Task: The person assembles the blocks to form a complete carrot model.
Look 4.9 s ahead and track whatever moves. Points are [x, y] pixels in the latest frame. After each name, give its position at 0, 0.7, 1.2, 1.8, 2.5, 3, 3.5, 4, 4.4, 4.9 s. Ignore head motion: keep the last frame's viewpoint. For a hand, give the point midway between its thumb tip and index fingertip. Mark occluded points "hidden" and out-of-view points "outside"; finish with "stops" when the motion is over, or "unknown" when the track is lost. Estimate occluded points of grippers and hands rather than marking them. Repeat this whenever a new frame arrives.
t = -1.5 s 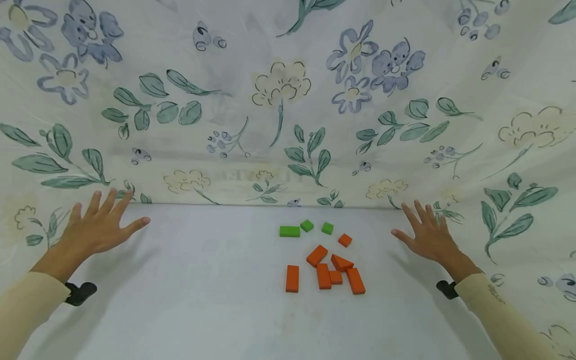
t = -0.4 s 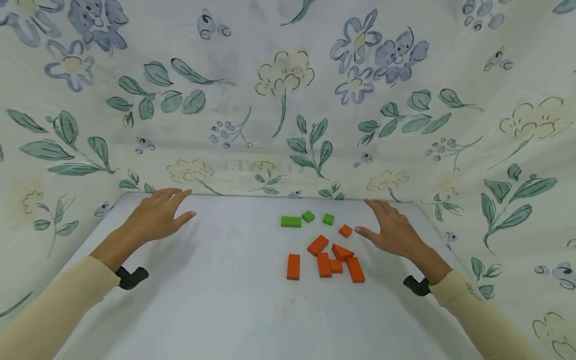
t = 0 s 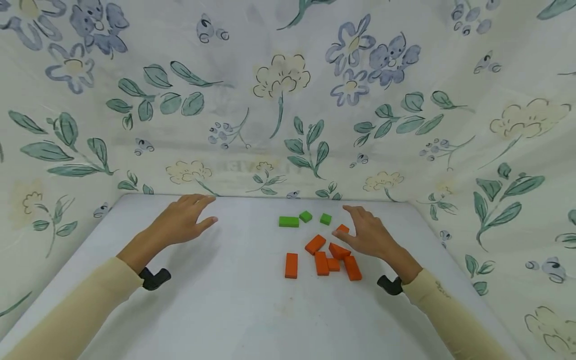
orange rectangular block: [292, 265] [292, 265] [292, 265] [291, 266] [254, 243] [253, 250] stops
orange rectangular block: [315, 244] [315, 244] [314, 244] [313, 245] [313, 245] [311, 236] [288, 237] [269, 245] stops
left hand: [209, 210] [250, 229] [277, 246] [286, 268] [250, 247] stops
right hand: [334, 221] [314, 236] [310, 246] [308, 248] [309, 249] [305, 236] [282, 239] [263, 248] stops

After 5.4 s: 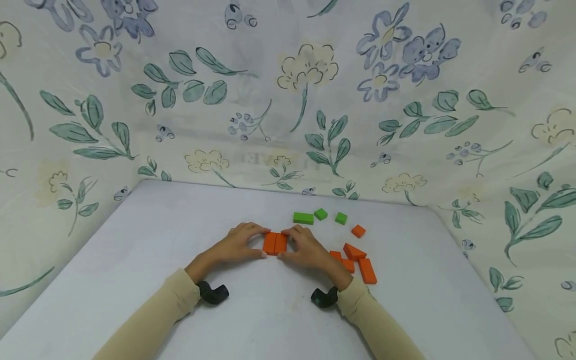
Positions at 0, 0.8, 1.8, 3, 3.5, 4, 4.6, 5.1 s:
orange rectangular block: [336, 257] [336, 257] [341, 262] [338, 265] [336, 264] [336, 264] [326, 243] [306, 237]
right hand: [274, 245] [278, 243] [336, 264] [332, 266] [332, 266] [331, 265] [320, 245] [300, 239]

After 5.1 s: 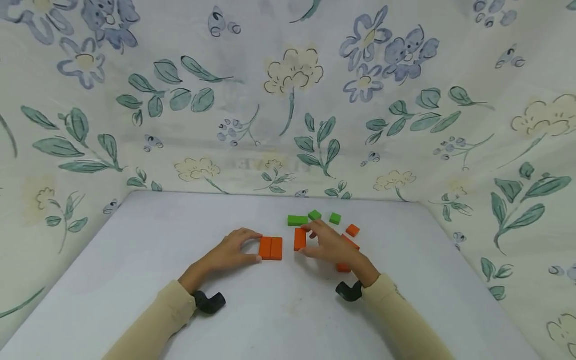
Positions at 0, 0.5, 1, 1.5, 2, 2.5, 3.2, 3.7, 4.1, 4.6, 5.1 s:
orange rectangular block: [300, 239] [289, 248] stops
right hand: [294, 241] [283, 249] [282, 250] [282, 250] [285, 251] [304, 247] [337, 269] stops

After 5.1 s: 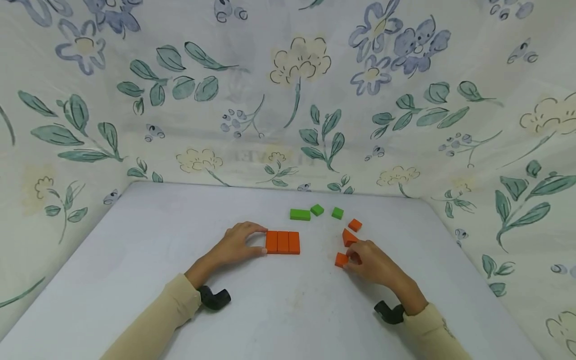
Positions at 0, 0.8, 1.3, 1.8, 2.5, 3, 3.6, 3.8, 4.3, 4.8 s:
small orange square block: [341, 260] [316, 253] [293, 253] [280, 255] stops
right hand: [341, 264] [315, 257] [290, 255] [277, 257] [276, 259] [276, 260] [285, 243] [308, 224] [355, 204] [351, 226]

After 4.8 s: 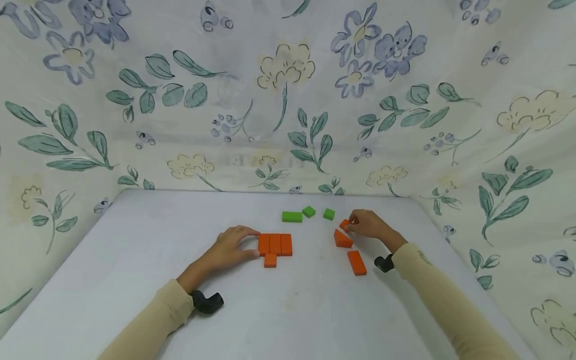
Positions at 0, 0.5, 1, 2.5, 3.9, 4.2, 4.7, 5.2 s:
small orange square block: [346, 225] [346, 225] [348, 224] [315, 230] [283, 259] stops
right hand: [342, 226] [342, 228] [344, 228] [313, 233] [280, 261] [279, 262] [278, 262] [280, 258]

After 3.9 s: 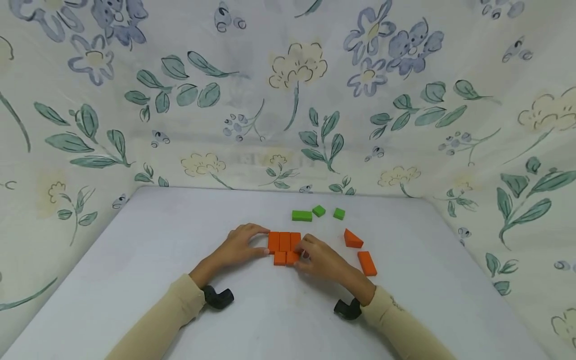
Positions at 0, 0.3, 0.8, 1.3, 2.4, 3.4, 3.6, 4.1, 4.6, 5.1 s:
orange rectangular block: [367, 263] [367, 263] [367, 263] [367, 263] [367, 263] [292, 266] [287, 267] stops
right hand: [289, 259] [288, 261] [288, 261] [289, 256] [365, 268] [295, 268] [288, 269] stops

